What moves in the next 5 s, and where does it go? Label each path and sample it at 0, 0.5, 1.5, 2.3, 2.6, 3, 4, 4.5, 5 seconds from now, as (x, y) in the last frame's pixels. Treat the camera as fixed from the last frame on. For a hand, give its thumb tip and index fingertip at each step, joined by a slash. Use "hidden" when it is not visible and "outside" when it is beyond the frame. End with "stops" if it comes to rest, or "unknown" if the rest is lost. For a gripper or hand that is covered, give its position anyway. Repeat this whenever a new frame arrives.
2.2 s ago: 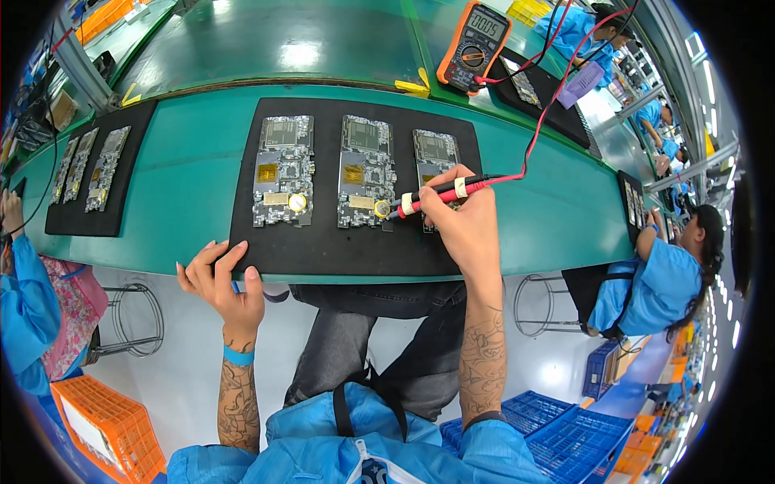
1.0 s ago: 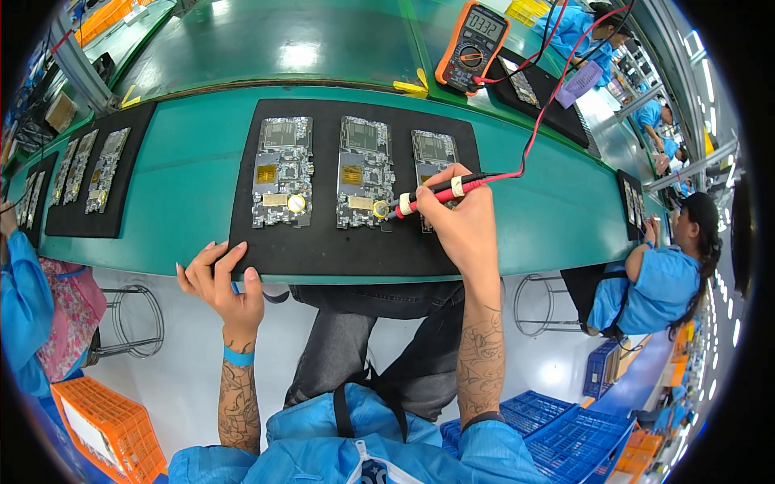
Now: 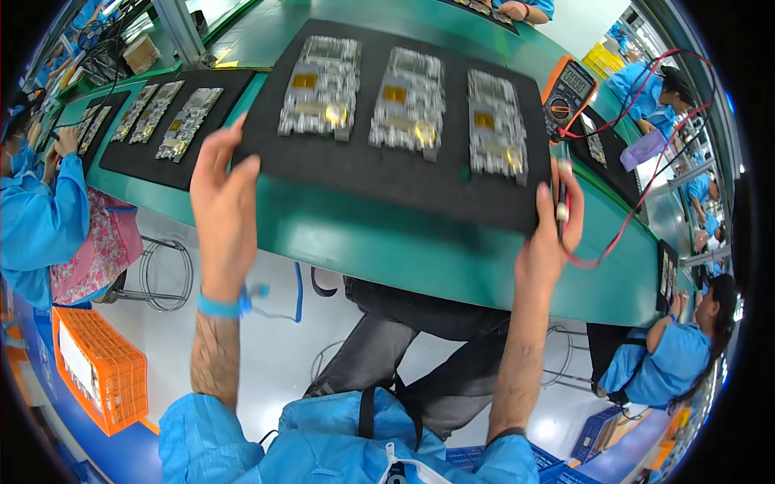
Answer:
red and black multimeter probes taped together: (562, 200) (490, 77) (537, 178) (532, 242) (530, 243) (530, 244) (530, 244) (464, 190) (462, 196)
black foam tray with three circuit boards: (402, 123) (377, 46) (390, 45) hidden hidden hidden hidden hidden hidden
black foam tray with three circuit boards: (170, 123) (170, 123) (247, 149) (396, 196) (395, 189) stops
left hand: (258, 161)/(244, 131) (260, 45)/(265, 25) (174, 193)/(155, 167) (314, 238)/(286, 204) unknown
right hand: (543, 185)/(558, 168) (481, 67)/(485, 57) (542, 175)/(533, 164) (532, 231)/(524, 235) (528, 230)/(521, 234) (527, 232)/(522, 235) (526, 233)/(523, 235) (451, 181)/(452, 179) (446, 187)/(451, 185)

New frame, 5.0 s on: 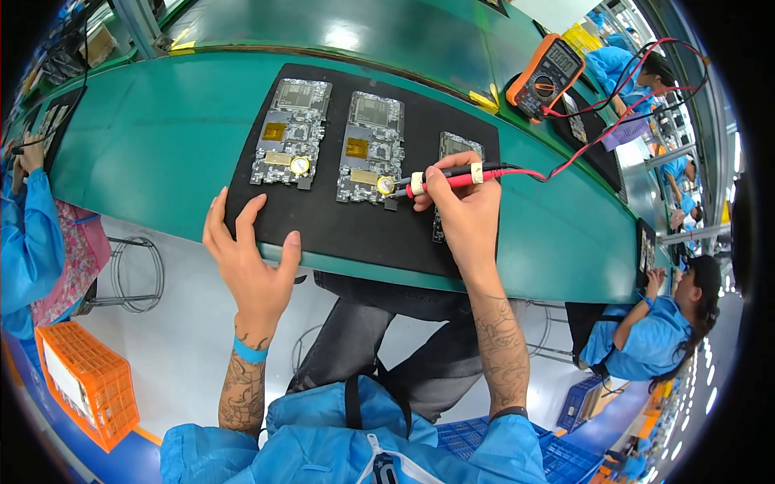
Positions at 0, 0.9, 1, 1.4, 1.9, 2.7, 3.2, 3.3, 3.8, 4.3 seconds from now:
red and black multimeter probes taped together: (446, 179) (440, 179) (440, 179) (440, 179) (379, 153) (360, 149) (352, 154) stops
right hand: (428, 169)/(433, 167) (421, 170)/(426, 172) (423, 170)/(427, 172) (421, 170)/(428, 172) (357, 148)/(365, 149) (340, 143)/(345, 147) (335, 149)/(343, 152) (335, 149)/(343, 153) (333, 151)/(343, 154) (329, 151)/(338, 155)

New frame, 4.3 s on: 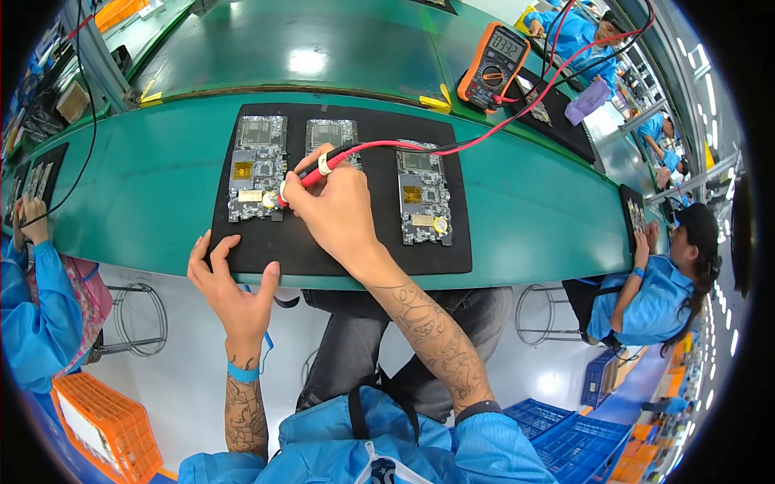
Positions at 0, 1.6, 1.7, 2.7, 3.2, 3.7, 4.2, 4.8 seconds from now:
red and black multimeter probes taped together: (309, 177) (455, 85) (442, 84) (420, 169) (437, 171) (441, 156) (431, 163) (426, 169)
black foam tray with three circuit boards: (339, 190) (329, 63) (323, 60) (331, 52) stops
black foam tray with three circuit boards: (40, 181) (40, 181) (40, 181) (40, 181) (40, 181) (40, 181) (112, 191) (117, 186)
left hand: (273, 265)/(236, 239) (233, 73)/(221, 59) (238, 73)/(225, 60) unknown
right hand: (291, 178)/(300, 180) (439, 78)/(445, 71) (434, 77)/(439, 70) (413, 169)/(407, 156) (416, 158)/(422, 156) (428, 147)/(424, 127) (416, 156)/(411, 136) (412, 162)/(409, 143)

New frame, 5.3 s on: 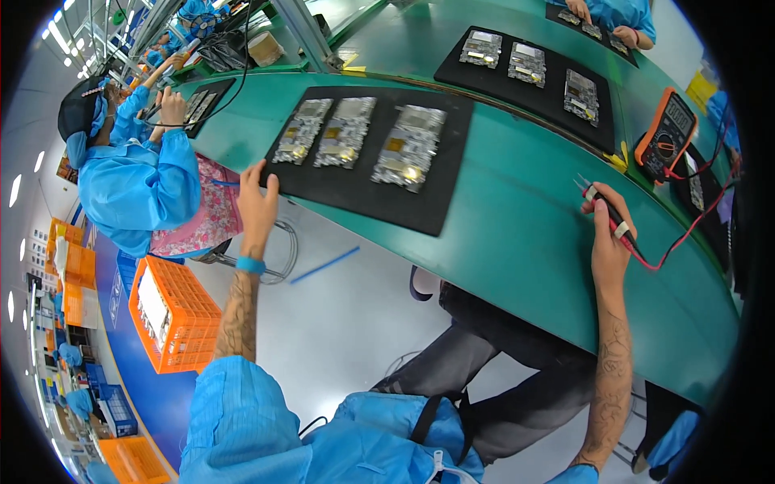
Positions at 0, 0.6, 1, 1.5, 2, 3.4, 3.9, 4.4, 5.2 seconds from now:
red and black multimeter probes taped together: (608, 214) (636, 266) (625, 260) (624, 262) (622, 261) hidden (623, 262) stops
black foam tray with three circuit boards: (357, 148) (517, 207) stops
left hand: (273, 175)/(264, 160) (412, 231)/(402, 199) unknown
right hand: (596, 202)/(595, 184) (629, 250)/(622, 254) (614, 247)/(610, 250) stops

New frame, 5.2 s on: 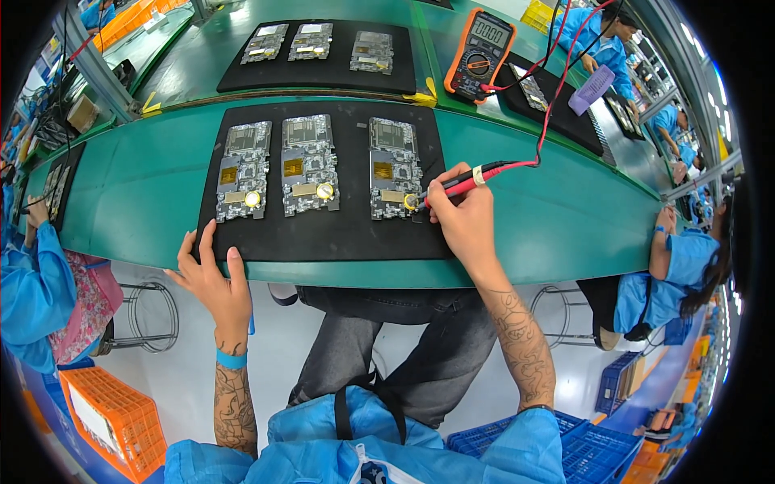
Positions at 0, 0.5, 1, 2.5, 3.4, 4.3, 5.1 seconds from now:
red and black multimeter probes taped together: (458, 185) (454, 184) (455, 184) (460, 192) (457, 190) (458, 190) (374, 163)
right hand: (430, 185)/(436, 189) (429, 185)/(435, 191) (430, 185)/(436, 190) (438, 187)/(440, 193) (436, 187)/(439, 192) (436, 187)/(439, 192) (350, 168)/(353, 172)

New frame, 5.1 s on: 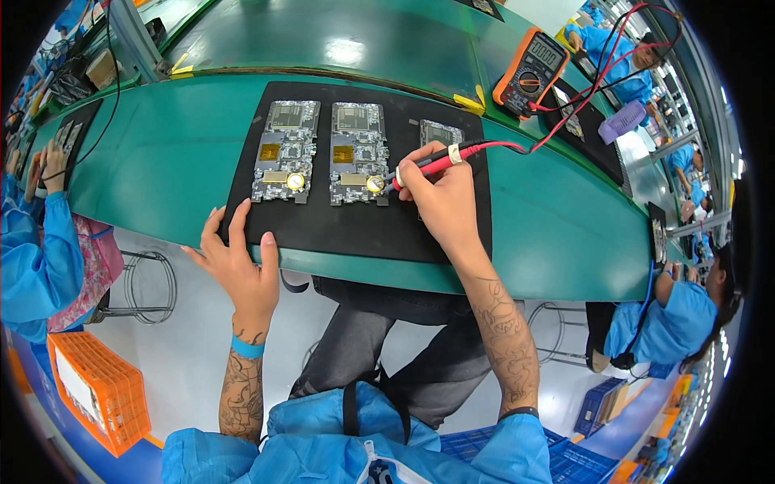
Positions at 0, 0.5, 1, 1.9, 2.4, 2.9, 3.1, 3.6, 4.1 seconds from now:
red and black multimeter probes taped together: (427, 165) (425, 165) (418, 167) (420, 168) (341, 152) (345, 157) (342, 158) (331, 161) (333, 159)
right hand: (403, 166)/(404, 170) (401, 166)/(402, 170) (396, 169)/(399, 172) (395, 164)/(399, 169) (315, 157)/(321, 161) (318, 160)/(322, 165) (316, 161)/(320, 166) (308, 166)/(318, 173) (309, 169)/(319, 173)

